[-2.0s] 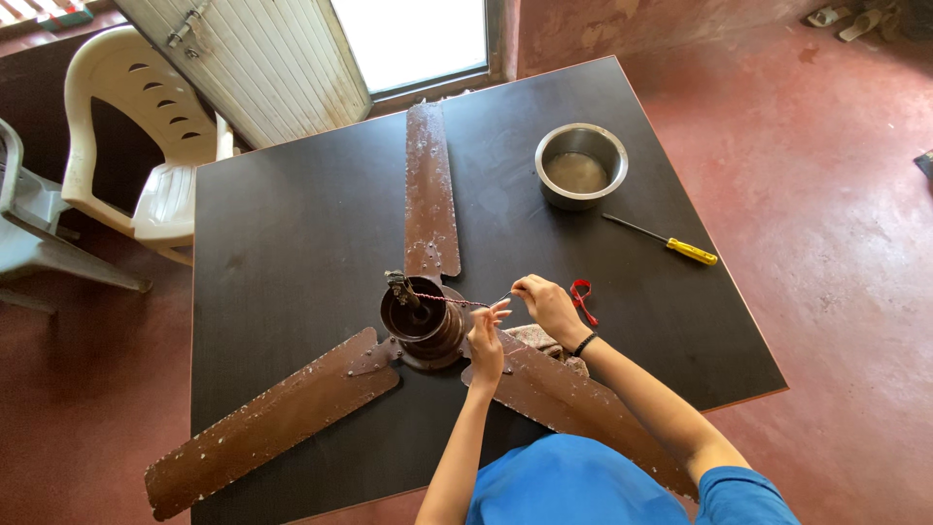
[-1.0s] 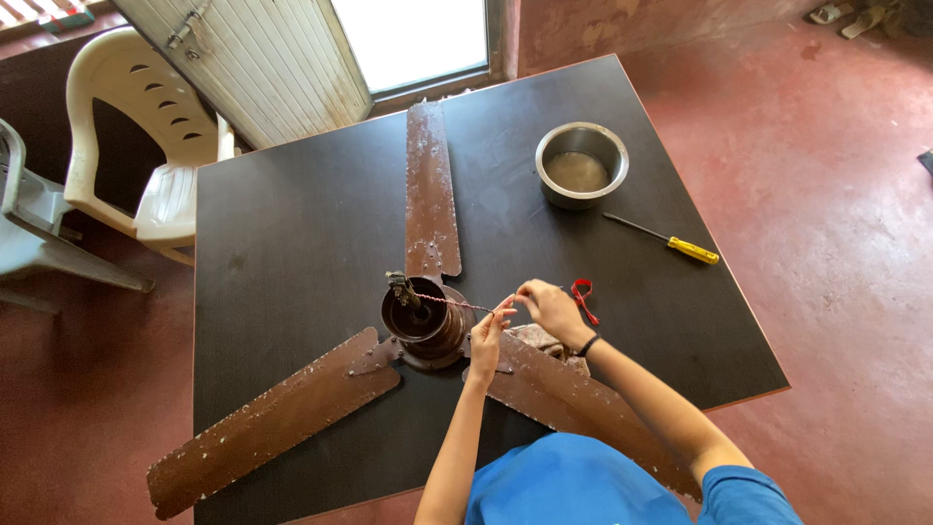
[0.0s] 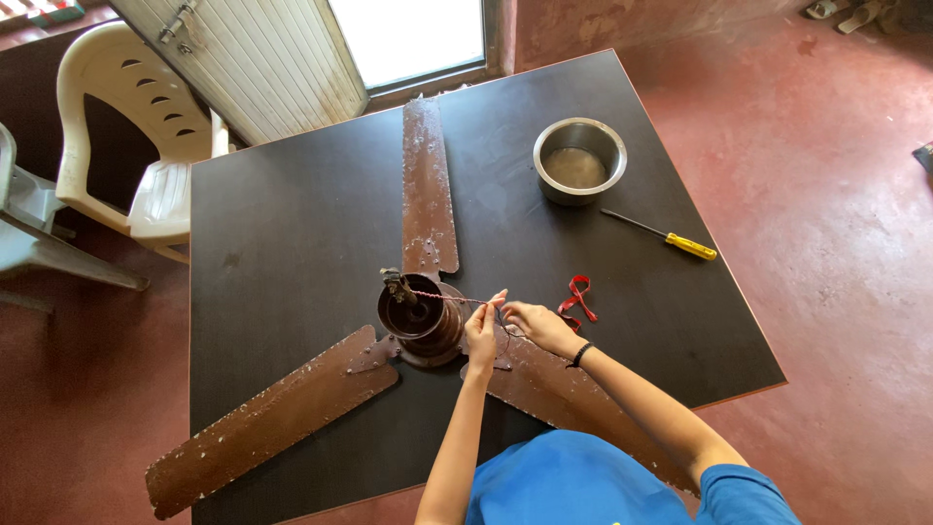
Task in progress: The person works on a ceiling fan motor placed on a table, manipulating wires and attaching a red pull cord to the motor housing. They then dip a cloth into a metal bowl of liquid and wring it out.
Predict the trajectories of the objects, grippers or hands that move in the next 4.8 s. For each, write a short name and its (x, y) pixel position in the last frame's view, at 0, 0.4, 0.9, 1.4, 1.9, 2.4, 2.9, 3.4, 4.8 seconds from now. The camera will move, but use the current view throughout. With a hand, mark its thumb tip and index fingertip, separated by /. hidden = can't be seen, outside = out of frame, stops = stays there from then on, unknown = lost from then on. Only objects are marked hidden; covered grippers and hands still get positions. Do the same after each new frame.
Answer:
right hand: (508, 320)/(505, 311) (513, 309)/(513, 308) (510, 296)/(511, 293) (507, 324)/(511, 324) (511, 297)/(510, 297) (509, 307)/(512, 309) (512, 307)/(510, 295) (519, 294)/(522, 294) (519, 304)/(522, 306)

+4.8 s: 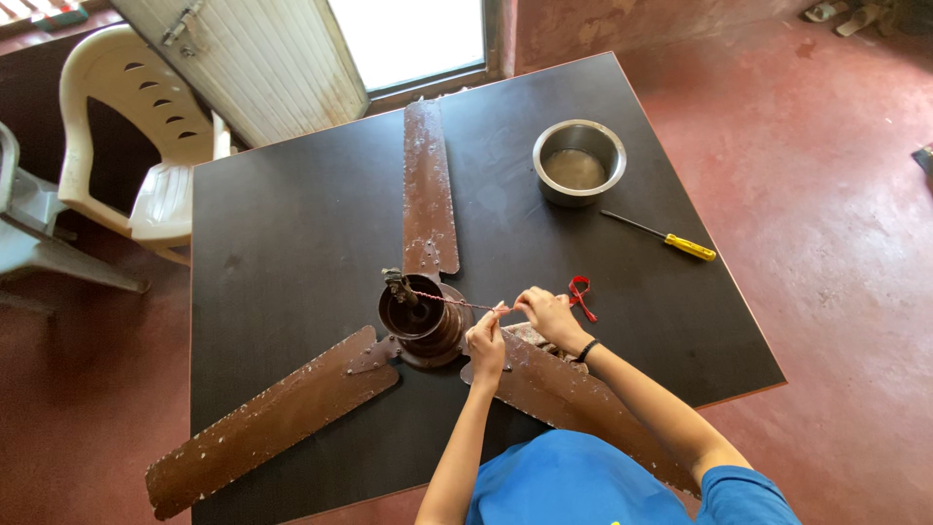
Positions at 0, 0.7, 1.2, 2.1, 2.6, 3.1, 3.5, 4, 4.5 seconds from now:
right hand: (518, 306)/(521, 307) (508, 319)/(506, 314) (516, 302)/(518, 304) (513, 320)/(517, 309) (517, 310)/(519, 312) (512, 321)/(516, 308) (523, 298)/(521, 300) (515, 331)/(519, 330) (525, 305)/(529, 306)

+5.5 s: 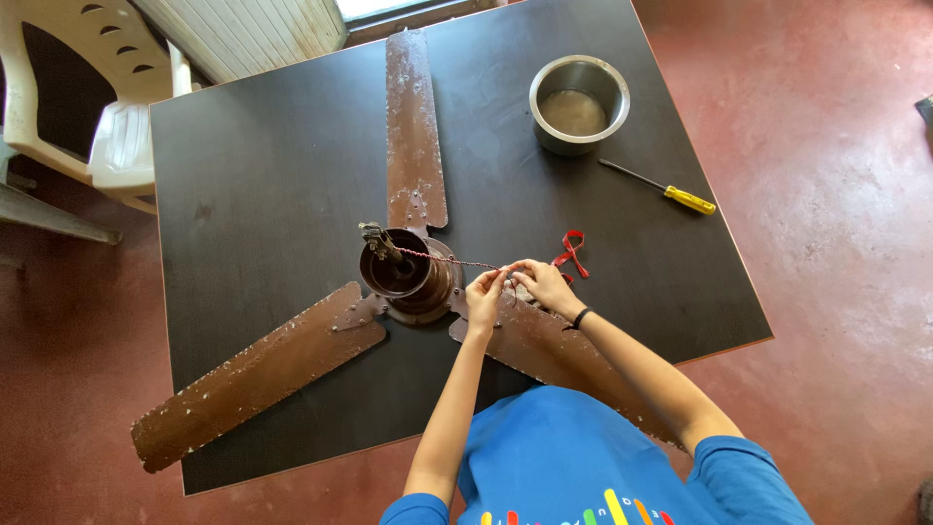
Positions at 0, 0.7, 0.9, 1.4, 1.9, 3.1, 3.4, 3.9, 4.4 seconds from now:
right hand: (515, 275)/(511, 268) (509, 282)/(514, 278) (510, 278)/(518, 266) (515, 273)/(517, 270) (513, 277)/(516, 270) (522, 271)/(523, 268) (528, 262)/(530, 261) (515, 277)/(513, 270) (525, 267)/(525, 264)

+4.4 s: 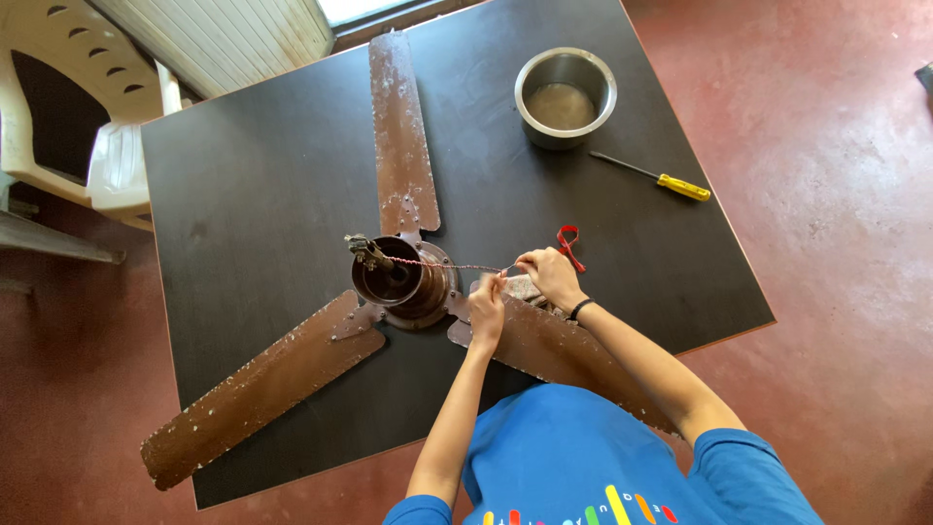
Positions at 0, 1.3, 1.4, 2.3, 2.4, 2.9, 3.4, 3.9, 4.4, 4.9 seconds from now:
left hand: (497, 281)/(501, 281) (505, 282)/(508, 269) (510, 277)/(511, 268) (502, 281)/(497, 285) (506, 283)/(501, 287) (518, 286)/(518, 283) (501, 287)/(499, 285) (506, 288)/(506, 283) stops
right hand: (519, 265)/(519, 262) (514, 289)/(514, 287) (512, 291)/(515, 290) (513, 296)/(517, 293) (512, 299)/(517, 298) (523, 289)/(526, 287) (522, 279)/(522, 270) (518, 287)/(520, 283) (516, 292)/(517, 290) (521, 279)/(520, 277)

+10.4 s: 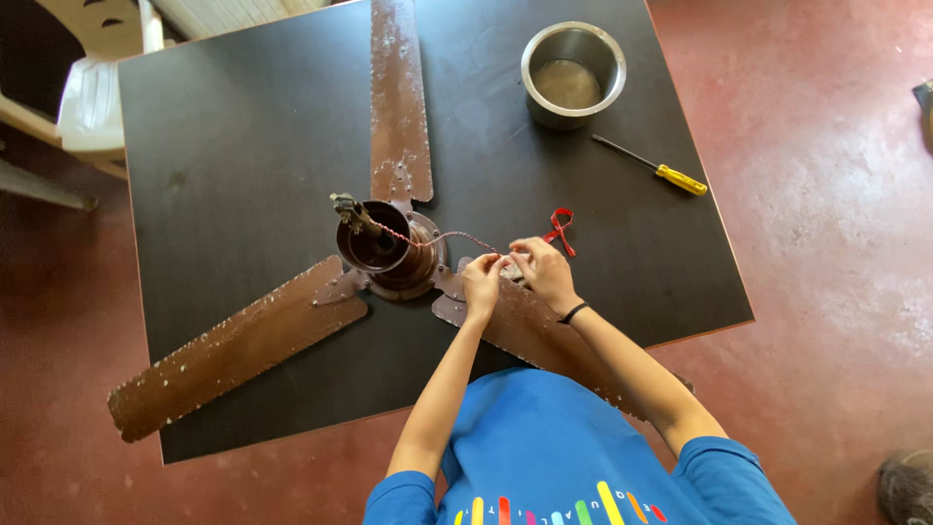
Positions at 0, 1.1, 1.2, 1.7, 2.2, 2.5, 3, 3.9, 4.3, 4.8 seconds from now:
twisted red and black wire: (442, 236) (361, 182) (353, 183) (370, 219) (374, 247) (435, 215) (446, 179) (364, 210) (418, 222) (428, 205)
brown three-blade ceiling fan: (389, 251) (389, 251) (389, 251) (389, 251) (400, 249) (405, 250) stops
left hand: (502, 259)/(502, 257) (305, 246)/(320, 241) (298, 250)/(314, 245) (303, 256)/(324, 253) (398, 257)/(406, 247) (412, 246)/(358, 205) (400, 223)/(374, 199) (394, 223)/(381, 206) (396, 215)/(383, 197) (399, 214)/(391, 198)
right hand: (513, 257)/(514, 251) (406, 192)/(404, 184) (402, 189)/(394, 183) (411, 189)/(402, 184) (416, 250)/(405, 234) (493, 168)/(477, 157) (503, 119)/(491, 116) (370, 237)/(344, 231) (449, 187)/(441, 200) (459, 171)/(453, 182)

